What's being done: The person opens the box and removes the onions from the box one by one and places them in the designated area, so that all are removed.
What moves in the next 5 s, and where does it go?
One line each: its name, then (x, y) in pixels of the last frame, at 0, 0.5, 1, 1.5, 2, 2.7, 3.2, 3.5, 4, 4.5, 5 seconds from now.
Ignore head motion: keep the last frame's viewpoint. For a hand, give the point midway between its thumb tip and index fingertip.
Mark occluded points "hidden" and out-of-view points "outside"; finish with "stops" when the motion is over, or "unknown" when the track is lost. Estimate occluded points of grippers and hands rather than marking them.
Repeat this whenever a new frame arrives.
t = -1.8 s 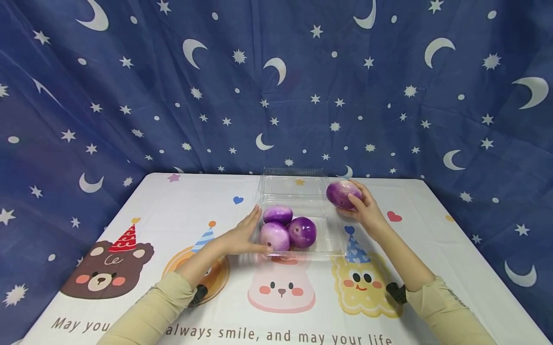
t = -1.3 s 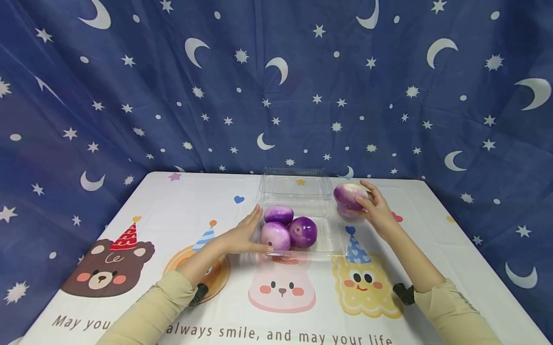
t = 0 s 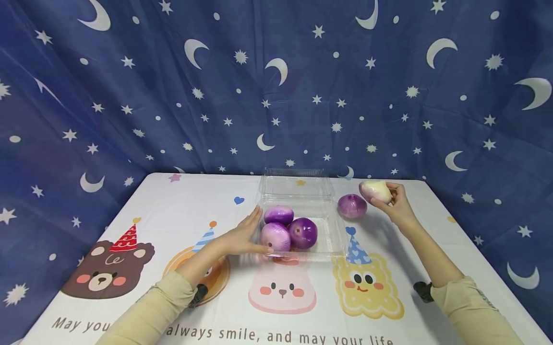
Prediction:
purple onion with cream top: (375, 192) (381, 196) (381, 199) (382, 201) (381, 206) (379, 208) stops
right hand: (379, 192) (381, 193) (381, 197) (380, 200) (380, 204) (378, 207) (380, 207) (381, 205) (385, 198) (383, 196) (375, 195)

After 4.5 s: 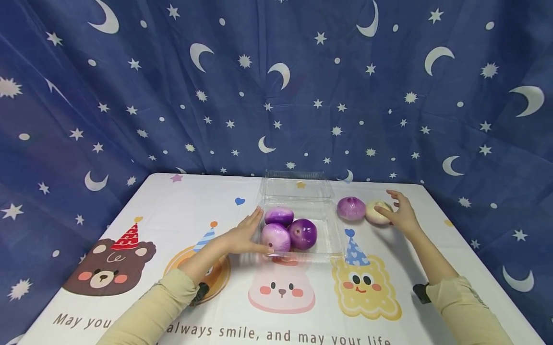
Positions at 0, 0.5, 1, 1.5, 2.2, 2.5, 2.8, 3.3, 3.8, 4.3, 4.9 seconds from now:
dark purple onion with pale top: (302, 234) (302, 234) (302, 234) (302, 234) (302, 234) (302, 234) (302, 234) (302, 234) (304, 234) (307, 225) (311, 213)
right hand: (382, 199) (374, 198) (354, 201) (338, 203) (316, 215) (314, 220) (310, 224) (308, 227) (308, 233) (311, 225) (314, 211)

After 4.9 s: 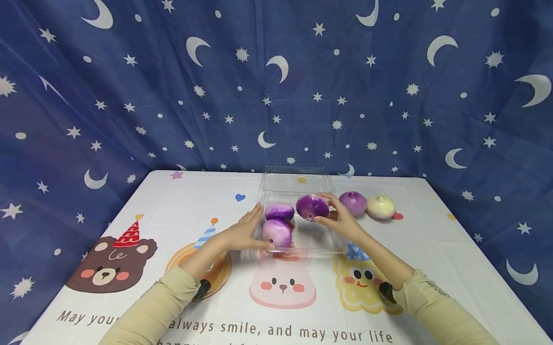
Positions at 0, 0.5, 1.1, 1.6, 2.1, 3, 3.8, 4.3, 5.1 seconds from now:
dark purple onion with pale top: (312, 208) (320, 199) (325, 197) (329, 195) (333, 198) (344, 203) (357, 207) (369, 207) (390, 207)
right hand: (315, 206) (324, 198) (327, 195) (334, 192) (338, 191) (352, 200) (358, 204) (372, 206) (395, 208)

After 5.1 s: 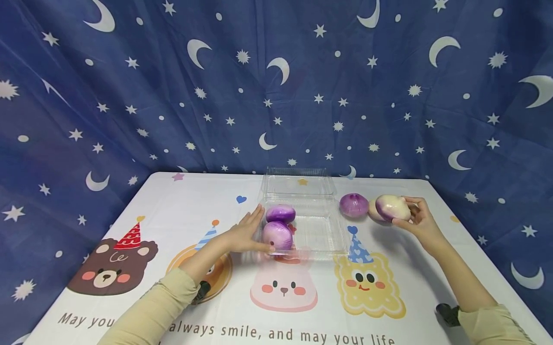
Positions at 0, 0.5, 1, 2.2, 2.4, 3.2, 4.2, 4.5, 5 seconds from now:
dark purple onion with pale top: (392, 209) (405, 206) (410, 204) (414, 202) (415, 203) (411, 208) stops
right hand: (397, 210) (409, 207) (411, 201) (413, 199) (414, 200) (410, 206) (414, 202) (417, 196) (409, 192)

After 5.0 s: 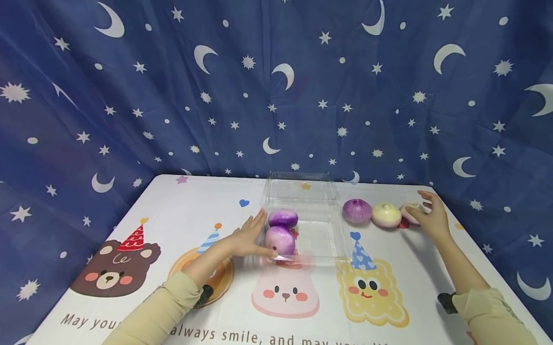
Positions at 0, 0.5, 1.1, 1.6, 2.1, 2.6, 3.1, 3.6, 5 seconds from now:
right hand: (413, 199) (389, 195) (356, 191) (329, 195) (311, 203) (299, 209) (290, 214) (284, 212) (284, 217)

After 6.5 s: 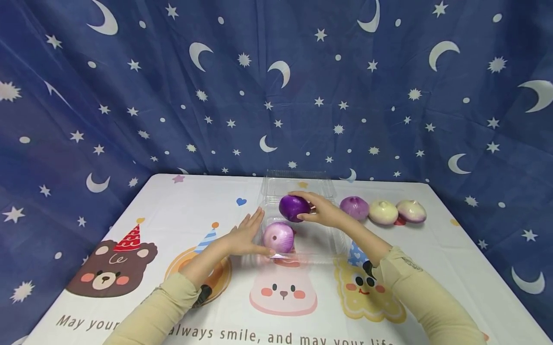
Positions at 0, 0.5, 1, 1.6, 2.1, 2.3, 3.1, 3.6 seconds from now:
deep violet onion: (295, 207) (302, 205) (317, 203) (338, 206) (349, 212) (353, 215) (365, 227) (366, 231)
right hand: (292, 205) (303, 203) (318, 201) (340, 203) (352, 207) (356, 211) (370, 220) (370, 224)

